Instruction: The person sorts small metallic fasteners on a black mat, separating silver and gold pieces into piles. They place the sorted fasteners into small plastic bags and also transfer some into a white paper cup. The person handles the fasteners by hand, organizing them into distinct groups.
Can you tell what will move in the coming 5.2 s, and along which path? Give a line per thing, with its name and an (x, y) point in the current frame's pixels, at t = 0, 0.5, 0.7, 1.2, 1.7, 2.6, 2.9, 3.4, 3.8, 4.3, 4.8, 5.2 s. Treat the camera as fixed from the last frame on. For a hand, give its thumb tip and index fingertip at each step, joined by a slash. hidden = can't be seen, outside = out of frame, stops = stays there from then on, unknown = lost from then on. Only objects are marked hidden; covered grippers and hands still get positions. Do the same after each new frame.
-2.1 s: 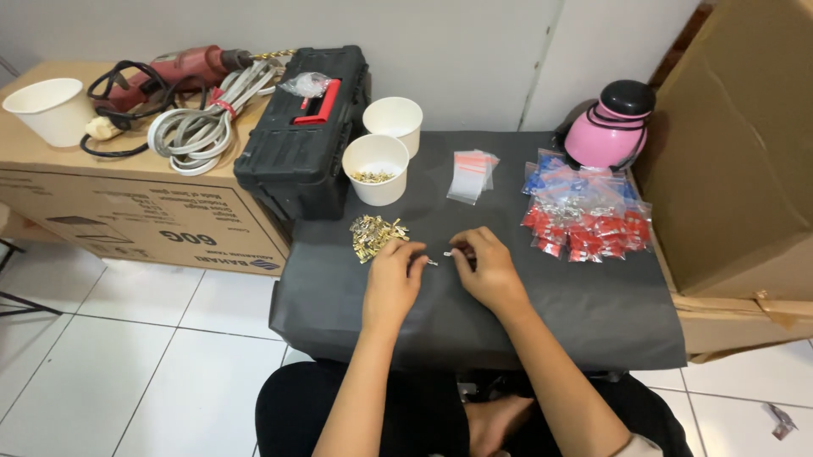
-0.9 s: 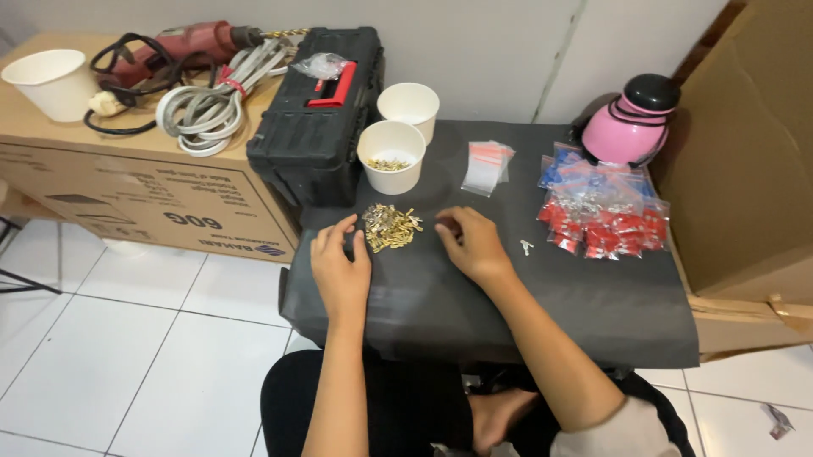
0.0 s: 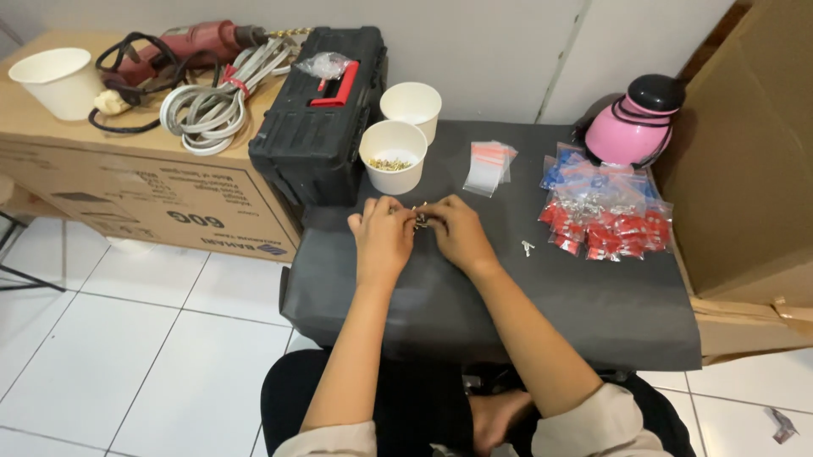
small silver fastener: hidden (420, 223) (429, 220) (454, 244) (479, 250) (530, 263) (525, 261) hidden hidden hidden hidden hidden
small silver fastener: hidden hidden hidden hidden (437, 217) (499, 262) (514, 260) (520, 255) (520, 251) (525, 251) hidden hidden
left hand: (412, 225)/(413, 221) (408, 222)/(406, 223) (409, 223)/(407, 223) (411, 222)/(407, 225) (431, 217)/(427, 220) (494, 267)/(492, 262) (513, 266)/(509, 265) (517, 265)/(511, 249) (522, 261)/(516, 247) (524, 260)/(516, 248) (522, 263)/(516, 252) (515, 254)/(515, 254)
right hand: (427, 221)/(421, 213) (428, 221)/(428, 217) (433, 217)/(436, 216) (464, 231)/(458, 229) (462, 241)/(458, 238) (545, 265)/(548, 250) (531, 268)/(531, 251) (530, 264)/(538, 240) (532, 260)/(535, 245) (533, 263)/(533, 248) (537, 258)/(536, 246) (540, 254)/(537, 241)

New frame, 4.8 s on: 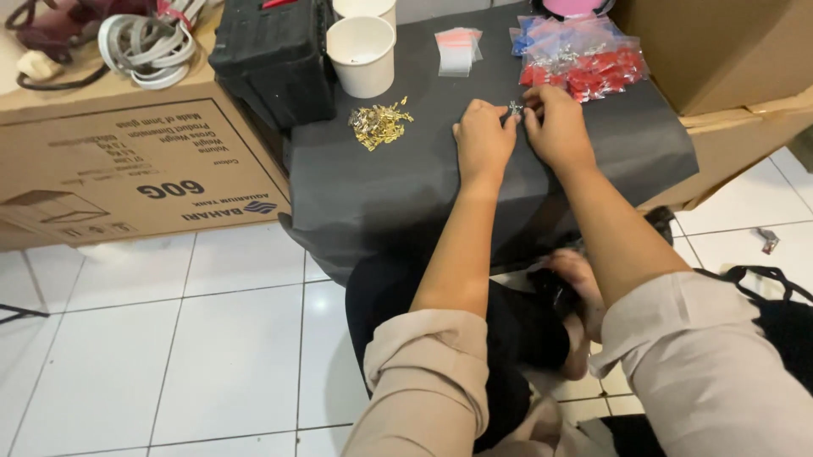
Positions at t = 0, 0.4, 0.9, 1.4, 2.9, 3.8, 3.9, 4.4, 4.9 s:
small silver fastener: hidden hidden hidden hidden hidden (391, 98) (411, 101) (435, 110) (497, 112)
small silver fastener: hidden hidden hidden hidden hidden (377, 69) (397, 64) (420, 82) (441, 76)
left hand: (515, 117)/(506, 111) (507, 108)/(507, 112) (503, 110)/(505, 103) (503, 118)/(499, 106) (357, 121)/(355, 115) (382, 102)/(379, 108) (404, 101)/(402, 108) (428, 121)/(421, 115) (490, 132)/(468, 110)
right hand: (528, 112)/(525, 98) (530, 106)/(524, 92) (536, 107)/(534, 89) (530, 108)/(518, 90) (370, 121)/(370, 115) (395, 93)/(390, 98) (421, 97)/(414, 101) (440, 116)/(431, 108) (502, 114)/(497, 108)

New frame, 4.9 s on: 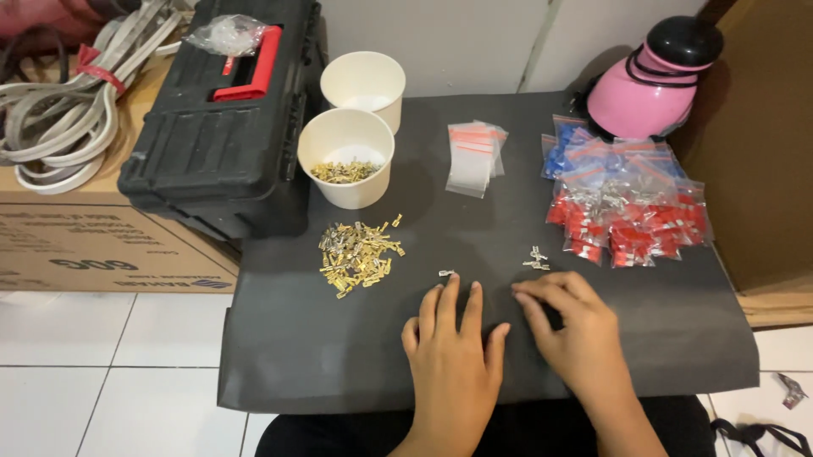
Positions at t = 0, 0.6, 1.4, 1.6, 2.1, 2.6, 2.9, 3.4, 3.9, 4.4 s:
small silver fastener: (446, 273) (531, 276) (531, 276) (531, 276) hidden hidden hidden hidden hidden hidden
small silver fastener: hidden hidden hidden hidden hidden hidden hidden hidden (326, 255) (445, 297)
small silver fastener: hidden hidden hidden hidden hidden hidden hidden hidden (349, 232) (462, 295)
left hand: (503, 327)/(477, 287) (546, 348)/(520, 278) (551, 338)/(513, 274) (552, 341)/(518, 279) (510, 337)/(493, 279) (327, 265)/(329, 242) (339, 264)/(335, 252) (337, 266)/(336, 260) (330, 263)/(322, 249) (449, 305)/(446, 294)
right hand: (522, 297)/(516, 287) (552, 293)/(558, 257) (550, 276)/(556, 236) (552, 276)/(562, 241) (520, 276)/(523, 239) (350, 245)/(342, 233) (354, 247)/(351, 241) (353, 242)/(356, 240) (356, 236)/(353, 229) (481, 304)/(472, 299)

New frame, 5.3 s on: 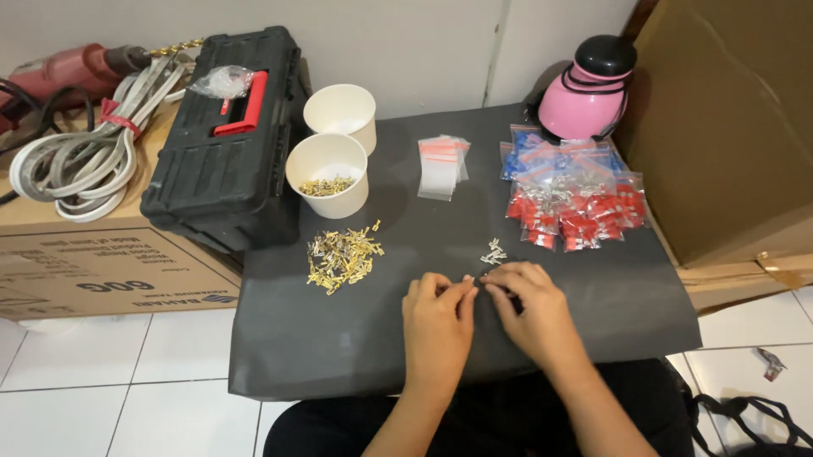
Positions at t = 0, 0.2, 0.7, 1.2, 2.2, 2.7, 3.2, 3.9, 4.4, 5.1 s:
small silver fastener: (469, 279) (488, 270) (491, 263) hidden hidden hidden hidden hidden hidden hidden
small silver fastener: (483, 278) (500, 268) (501, 259) hidden hidden hidden hidden hidden hidden hidden
small silver fastener: hidden hidden hidden hidden hidden (328, 228) (331, 234) (498, 284) (493, 270) (493, 270)
left hand: (473, 291)/(472, 282) (492, 281)/(490, 273) (500, 273)/(475, 252) (367, 254)/(346, 239) (305, 262)/(304, 255) (307, 258)/(307, 257) (297, 252)/(293, 260) (485, 296)/(483, 297) (466, 233)/(403, 212) (435, 156)/(431, 134)
right hand: (491, 287)/(485, 281) (510, 277)/(504, 270) (517, 260)/(511, 234) (479, 254)/(471, 237) (333, 245)/(331, 239) (334, 229)/(331, 224) (339, 238)/(338, 231) (510, 289)/(506, 282) (537, 260)/(542, 229) (469, 179)/(464, 139)

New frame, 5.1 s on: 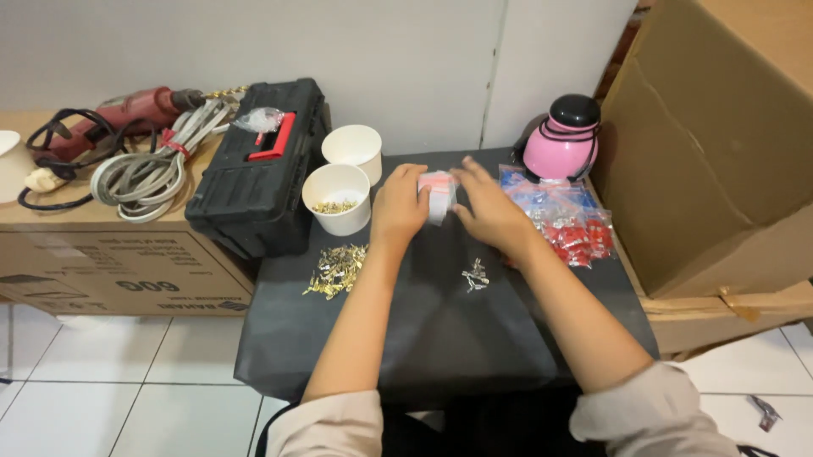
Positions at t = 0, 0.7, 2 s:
left hand: (428, 187)/(425, 169) (431, 205)/(428, 189) (437, 187)/(442, 180)
right hand: (454, 207)/(451, 174) (447, 206)/(449, 187) (450, 182)/(447, 182)

